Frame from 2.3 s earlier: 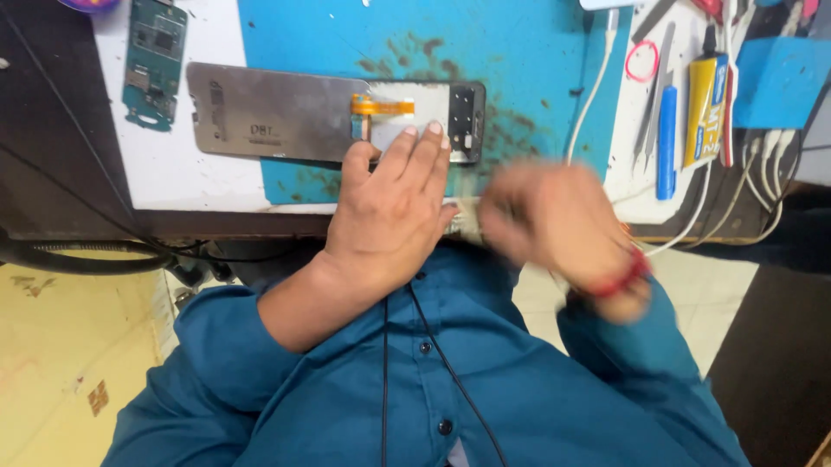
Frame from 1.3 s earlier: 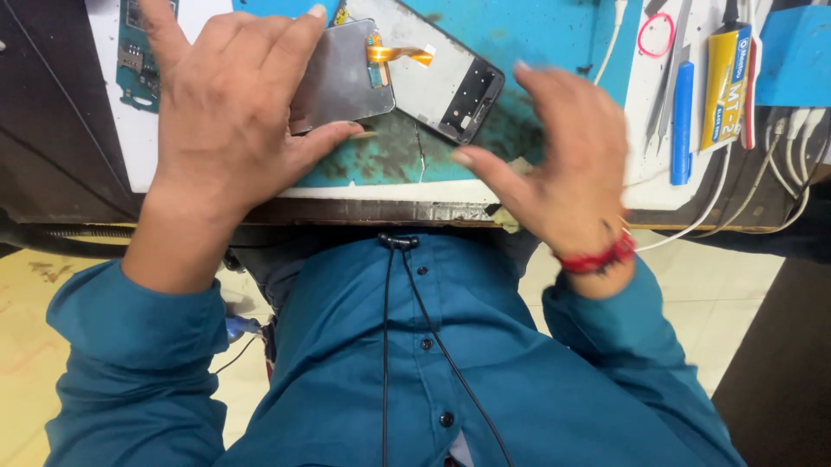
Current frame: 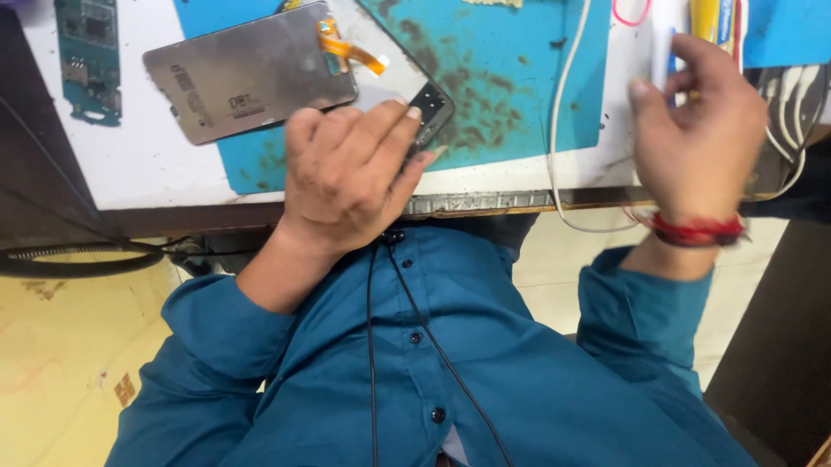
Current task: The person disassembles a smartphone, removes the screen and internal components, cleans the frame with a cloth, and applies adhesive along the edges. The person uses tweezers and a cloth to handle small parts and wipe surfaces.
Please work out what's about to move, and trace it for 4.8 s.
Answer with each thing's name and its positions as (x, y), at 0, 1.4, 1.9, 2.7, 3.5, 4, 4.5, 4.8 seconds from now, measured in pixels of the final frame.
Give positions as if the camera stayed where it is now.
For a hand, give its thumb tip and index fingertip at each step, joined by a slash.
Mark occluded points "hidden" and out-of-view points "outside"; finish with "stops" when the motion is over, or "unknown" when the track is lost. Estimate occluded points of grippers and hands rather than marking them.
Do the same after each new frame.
black phone frame with silver inner plate: (371, 71) (347, 75) (340, 74) (334, 74) (332, 75) (331, 75) (321, 73) (315, 75)
metal tweezers: hidden (492, 172) (479, 153) (485, 151) (485, 151) (474, 140) (429, 91) (399, 64)
left hand: (423, 157)/(412, 112) (416, 150)/(416, 110) (413, 149)/(413, 109) (408, 150)/(398, 104) (407, 153)/(397, 106) (406, 152)/(397, 106) (404, 150)/(394, 106) (400, 152)/(390, 122)
right hand: (647, 84)/(683, 43) (472, 149)/(469, 134) (449, 121)/(446, 105) (455, 128)/(453, 113) (453, 128)/(453, 117) (438, 121)/(440, 104) (392, 75)/(391, 49) (354, 34)/(344, 14)

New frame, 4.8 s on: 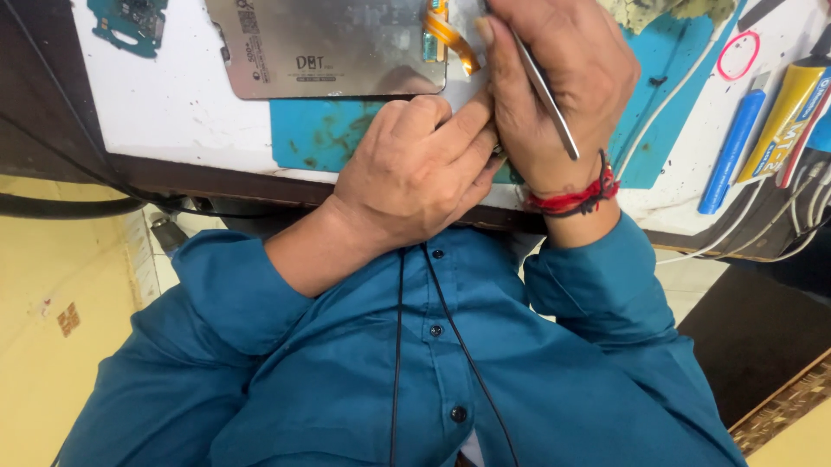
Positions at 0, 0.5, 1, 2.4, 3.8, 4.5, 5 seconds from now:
metal tweezers: (535, 75) (547, 118) (540, 95) (555, 102) (562, 40) (554, 46) (548, 62)
left hand: (487, 161)/(491, 129) (490, 157)/(496, 110) (488, 165)/(493, 121) (485, 163)/(494, 110) (497, 164)/(501, 118) (500, 158)/(495, 126) (498, 154)/(489, 132)
right hand: (498, 29)/(500, 4) (526, 90)/(528, 66) (511, 58)/(516, 40) (525, 67)/(525, 55) outside outside outside

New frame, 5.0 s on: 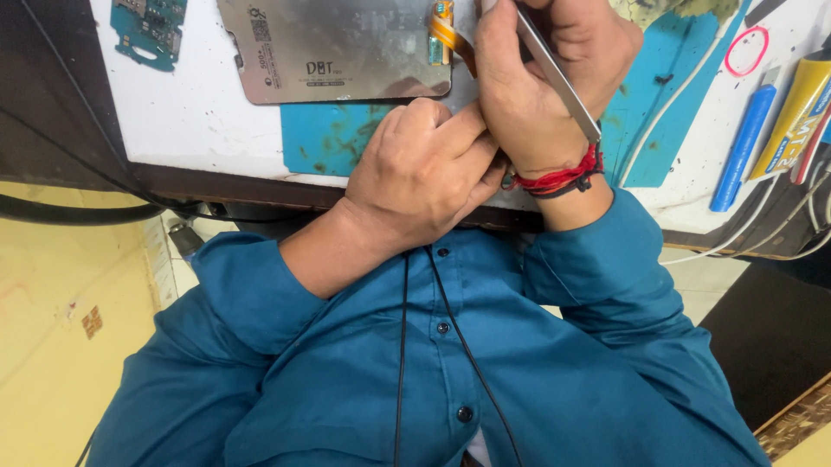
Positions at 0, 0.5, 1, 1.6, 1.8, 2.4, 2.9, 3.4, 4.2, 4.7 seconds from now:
black phone frame with silver inner plate: (465, 84) (468, 87) (461, 88) (471, 85) (469, 83) (467, 82) (465, 82) (465, 82) (464, 79) (469, 61)
metal tweezers: (549, 65) (548, 58) (525, 66) (561, 49) (557, 47) (553, 43) (553, 53) (546, 56) (543, 66) (565, 126)
left hand: (502, 155)/(493, 133) (499, 164)/(499, 135) (503, 165)/(495, 140) (503, 169)/(506, 128) (502, 168)/(504, 132) (503, 164)/(500, 132) (504, 160)/(497, 135) (504, 163)/(497, 138) (502, 162)/(496, 139) (497, 169)/(503, 120)
right hand: outside outside/(494, 5) (471, 3)/(477, 11) outside outside outside outside outside outside (526, 66)/(532, 55)

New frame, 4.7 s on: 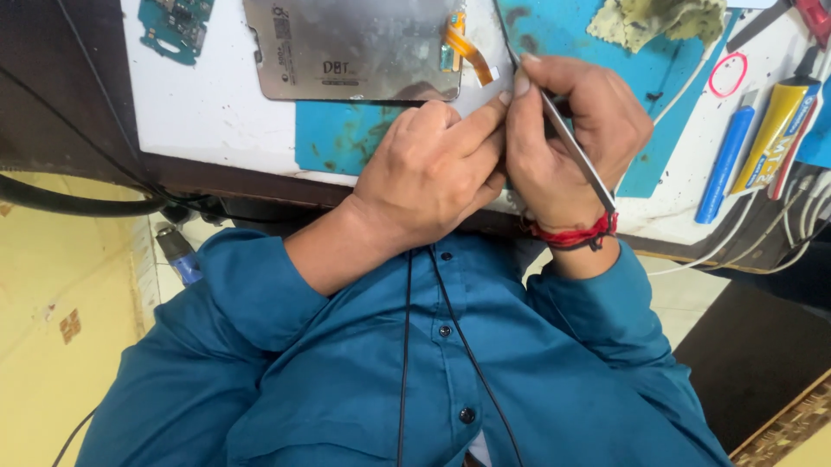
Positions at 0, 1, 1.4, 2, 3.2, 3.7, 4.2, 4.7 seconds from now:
metal tweezers: (564, 132) (585, 12) (607, 55) (582, 200) (580, 157) (577, 55) (594, 51) (609, 17)
right hand: (527, 77)/(534, 67) outside/(535, 10) (554, 41)/(554, 41) (541, 160)/(544, 156) (532, 92)/(534, 90) (529, 17)/(530, 21) outside outside

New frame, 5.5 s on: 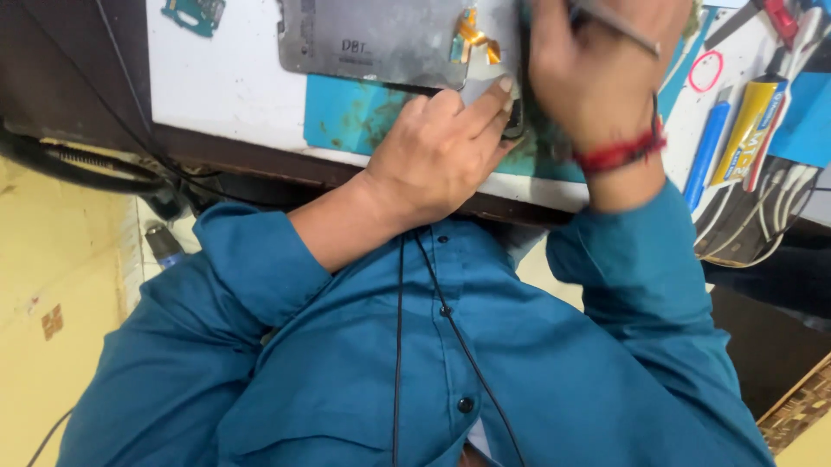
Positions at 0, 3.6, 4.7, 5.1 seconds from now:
phone screen panel with orange flex cable: (377, 35) (379, 72) (364, 68) (364, 68)
black phone frame with silver inner plate: (486, 54) (476, 46) stops
crumpled yellowish cloth: hidden hidden (603, 134) (546, 42)
left hand: (503, 150)/(502, 106) (391, 53)/(386, 27) (528, 183)/(525, 129) (504, 167)/(507, 108)

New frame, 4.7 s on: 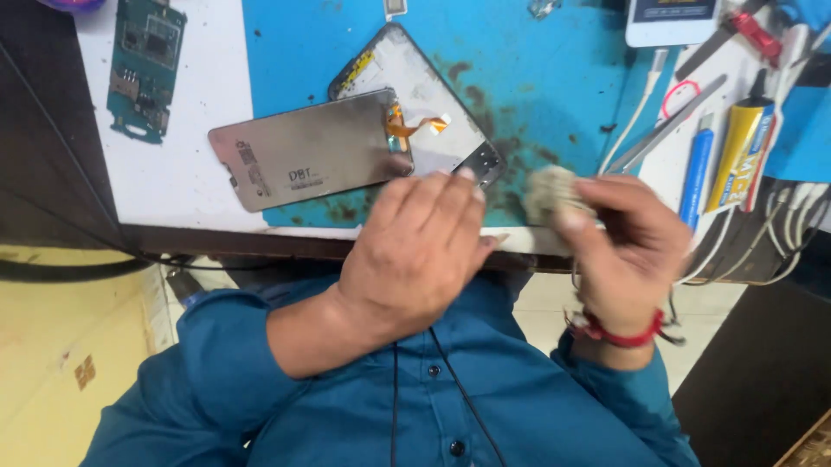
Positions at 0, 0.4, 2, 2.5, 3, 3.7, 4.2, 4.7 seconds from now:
phone screen panel with orange flex cable: (312, 149) (312, 149) (312, 149) (312, 149) (312, 149) (343, 136) (346, 127) (332, 74)
black phone frame with silver inner plate: (415, 110) (417, 109) (412, 111) (420, 123) (439, 132) (439, 139) (430, 154) (441, 124)
crumpled yellowish cloth: (556, 197) (481, 116) (432, 57) (538, 189) (506, 179) (561, 247) (538, 171) (547, 137)
left hand: (490, 245)/(478, 193) (468, 227)/(462, 169) (462, 226)/(451, 174) (457, 217)/(466, 163) (454, 235)/(480, 153) (387, 210)/(350, 118) (353, 185)/(350, 96) (347, 143)/(315, 83)
right hand: (562, 205)/(577, 187) (480, 104)/(487, 104) (455, 91)/(479, 97) (540, 180)/(551, 174) (507, 214)/(502, 209) (523, 210)/(557, 210) (493, 192)/(509, 99) (566, 127)/(567, 117)

